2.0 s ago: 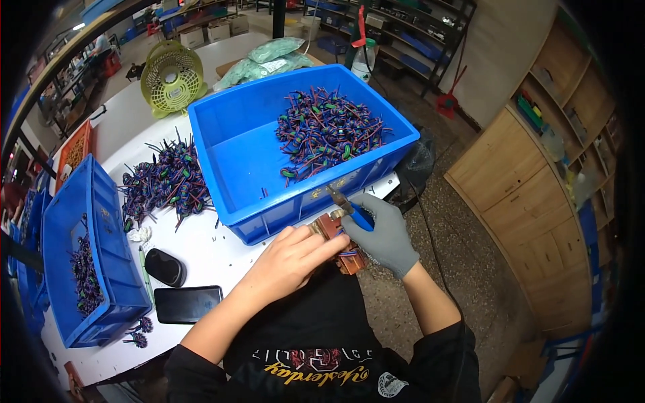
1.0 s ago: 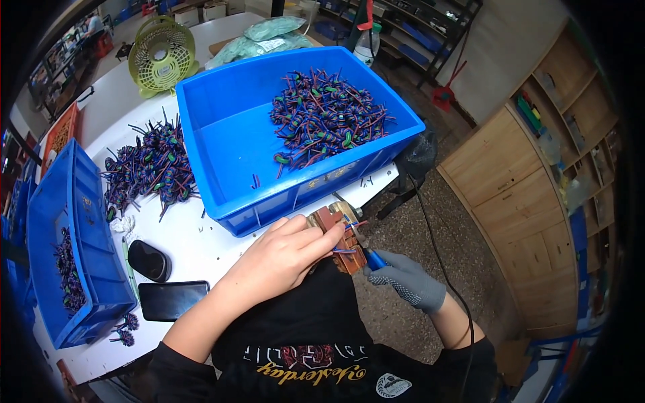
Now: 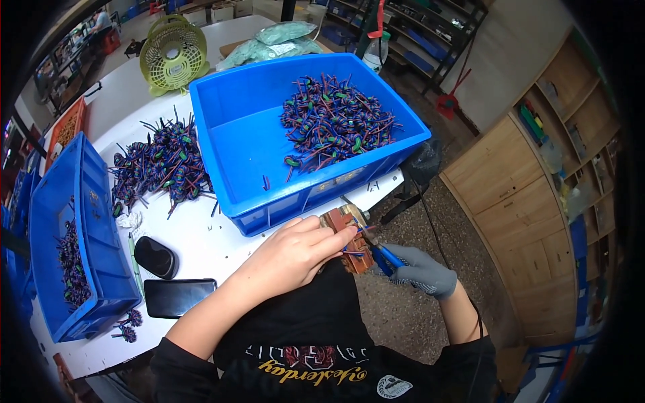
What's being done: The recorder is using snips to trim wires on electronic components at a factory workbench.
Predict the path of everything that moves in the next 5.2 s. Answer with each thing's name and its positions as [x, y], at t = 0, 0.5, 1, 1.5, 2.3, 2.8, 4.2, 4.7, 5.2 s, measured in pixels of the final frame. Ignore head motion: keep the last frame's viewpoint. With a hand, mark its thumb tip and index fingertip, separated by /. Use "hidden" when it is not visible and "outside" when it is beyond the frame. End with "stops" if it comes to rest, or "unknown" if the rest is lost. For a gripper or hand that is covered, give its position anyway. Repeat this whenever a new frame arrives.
blue-handled snips: [379, 254] [375, 253] [393, 232] [387, 257] [346, 290] [348, 291] [394, 281] [390, 251] [376, 255]
green coil with red and blue wires: [341, 248] [342, 248] [356, 247] [330, 250] hidden hidden hidden hidden hidden
green coil with red and blue wires: hidden hidden hidden hidden hidden hidden [283, 267] [341, 241] [335, 248]
left hand: [336, 253]/[351, 230] [335, 251]/[357, 229] [340, 241]/[357, 225] [323, 256]/[331, 229] [117, 206]/[114, 203] [118, 217]/[118, 218] [289, 268]/[289, 252] [349, 249]/[350, 235] [335, 253]/[337, 236]
right hand: [388, 269]/[370, 256] [378, 249]/[376, 264] [391, 238]/[376, 237] [396, 249]/[371, 267] [347, 286]/[342, 300] [348, 286]/[346, 302] [374, 290]/[370, 277] [365, 253]/[366, 240] [355, 255]/[358, 246]

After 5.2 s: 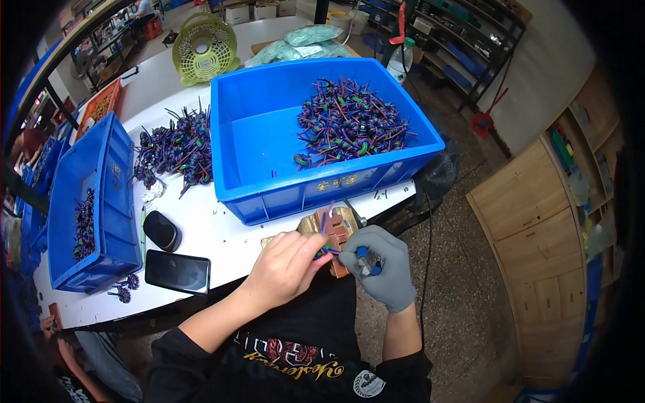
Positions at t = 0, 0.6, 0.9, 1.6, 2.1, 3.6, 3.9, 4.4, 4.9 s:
blue-handled snips: [366, 263] [390, 260] [369, 286] [403, 275] [382, 267] [346, 252] [356, 252] [372, 233] [380, 285]
green coil with red and blue wires: [324, 249] [318, 254] [325, 260] [312, 267] [332, 277] [316, 253] [315, 256] [317, 253] [324, 255]
left hand: [323, 253]/[325, 237] [321, 261]/[332, 245] [323, 264]/[336, 248] [322, 275]/[311, 247] [335, 279]/[328, 263] [313, 263]/[326, 249] [314, 262]/[329, 248] [315, 267]/[333, 251] [324, 265]/[339, 248]
right hand: [345, 260]/[347, 251] [360, 282]/[362, 251] [369, 308]/[369, 276] [359, 288]/[358, 261] [349, 282]/[345, 278] [346, 260]/[347, 251] [346, 260]/[350, 250] [346, 256]/[349, 251] [374, 313]/[376, 273]

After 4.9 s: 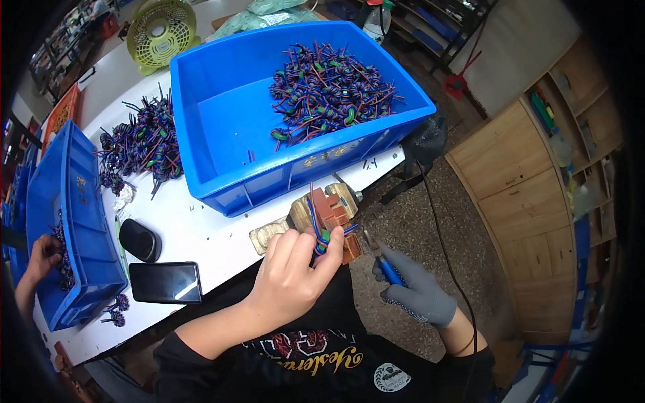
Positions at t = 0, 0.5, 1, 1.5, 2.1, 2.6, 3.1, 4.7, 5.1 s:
blue-handled snips: [382, 262] [384, 261] [397, 246] [389, 241] [380, 246] [383, 264] stops
green coil with red and blue wires: [322, 241] [328, 240] [339, 235] [338, 235] [328, 238] [324, 238] [327, 238] stops
left hand: [324, 251]/[338, 231] [326, 248]/[339, 230] [337, 242]/[342, 225] [333, 245]/[340, 230] [323, 251]/[342, 229] [323, 250]/[341, 226] [325, 248]/[341, 224] stops
right hand: [381, 292]/[375, 248] [387, 292]/[386, 245] [411, 283]/[392, 240] [404, 274]/[387, 236] [385, 265]/[373, 266] [397, 294]/[378, 280] [385, 288]/[370, 267] [392, 301]/[379, 296] [390, 298]/[378, 292]

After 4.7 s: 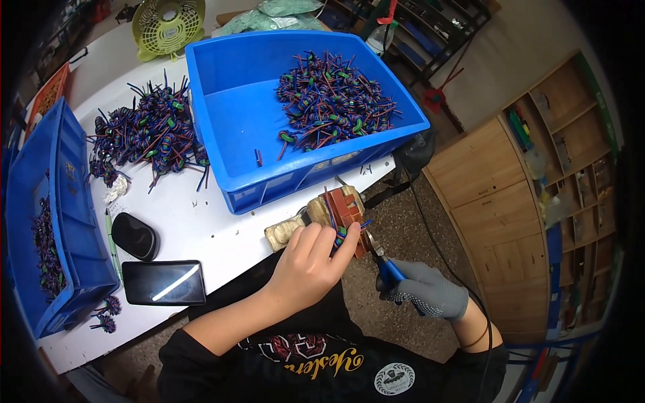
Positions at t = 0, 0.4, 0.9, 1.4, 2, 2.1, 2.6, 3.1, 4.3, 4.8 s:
blue-handled snips: [383, 264] [381, 261] [384, 255] [386, 248] [380, 252] [379, 251] [377, 246] [371, 241] [345, 193] [358, 204]
green coil with red and blue wires: [340, 236] [339, 236] [339, 236] [340, 235] [340, 236] [339, 236] [335, 236] [333, 237] [322, 236] [328, 232]
left hand: [337, 244]/[351, 223] [337, 244]/[351, 223] [336, 245]/[353, 223] [338, 246]/[353, 224] [338, 246]/[357, 221] [336, 245]/[355, 222] [332, 245]/[356, 221] [331, 246]/[356, 222] [322, 244]/[346, 233] [322, 240]/[338, 212]
right hand: [395, 291]/[380, 288] [392, 289]/[378, 285] [386, 277]/[383, 276] [385, 256]/[389, 249] [383, 253]/[374, 268] [380, 257]/[372, 266] [382, 261]/[367, 249] [376, 239]/[376, 268] [339, 208]/[347, 200] [350, 213]/[355, 202]

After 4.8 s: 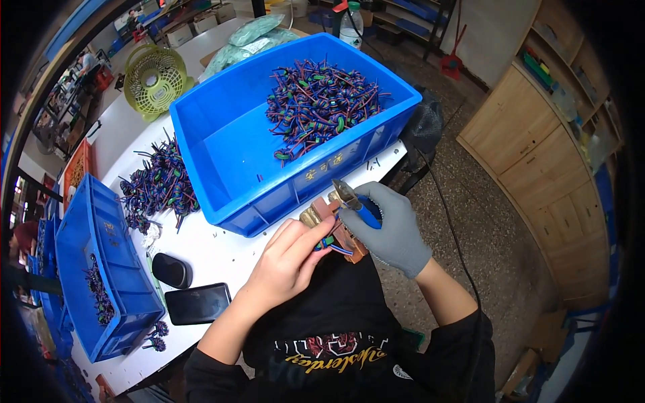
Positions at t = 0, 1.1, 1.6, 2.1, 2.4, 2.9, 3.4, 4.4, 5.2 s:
blue-handled snips: [357, 206] [383, 240] [377, 250] [388, 242] [381, 237] [406, 232] [386, 251] [361, 273] [359, 267]
green coil with red and blue wires: [326, 241] [330, 240] [332, 242] [333, 241] [332, 242] hidden hidden [190, 307] [164, 345]
left hand: [323, 249]/[330, 220] [325, 250]/[345, 222] [329, 252]/[344, 224] [326, 252]/[343, 225] [327, 252]/[345, 225] [348, 244]/[362, 231] [365, 228]/[361, 220] [200, 318]/[183, 288] [162, 350]/[168, 332]
right hand: [349, 216]/[354, 204] [386, 255]/[380, 251] [377, 242]/[378, 262] [387, 253]/[382, 248] [384, 252]/[377, 240] [403, 235]/[398, 242] [404, 208]/[390, 224] [361, 263]/[355, 285] [368, 257]/[353, 280]

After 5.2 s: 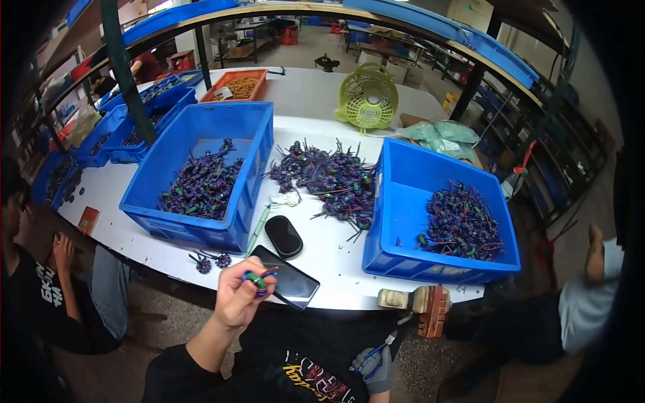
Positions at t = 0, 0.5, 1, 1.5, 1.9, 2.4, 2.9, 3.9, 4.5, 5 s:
blue-handled snips: [381, 350] [384, 354] [390, 353] [404, 357] [408, 354] [398, 355] hidden hidden hidden [432, 352]
green coil with red and blue wires: [255, 282] [159, 170] hidden hidden hidden hidden hidden hidden hidden hidden
green coil with red and blue wires: hidden hidden hidden hidden hidden hidden hidden [351, 214] [364, 250] [392, 299]
left hand: [252, 284]/[268, 276] [164, 167]/[162, 153] [174, 177]/[171, 177] [182, 209]/[185, 219] [289, 296]/[292, 283] [356, 238]/[355, 229] [343, 223]/[344, 214] [340, 239]/[354, 208] [367, 261]/[364, 231] [397, 313]/[403, 295]
right hand: [392, 348]/[370, 354] [389, 346]/[373, 357] [396, 345]/[381, 358] [415, 350]/[397, 358] [413, 340]/[396, 341] [402, 347]/[387, 347] [397, 346]/[383, 346] [397, 337]/[384, 339] [401, 328]/[388, 330] [425, 349]/[420, 339]

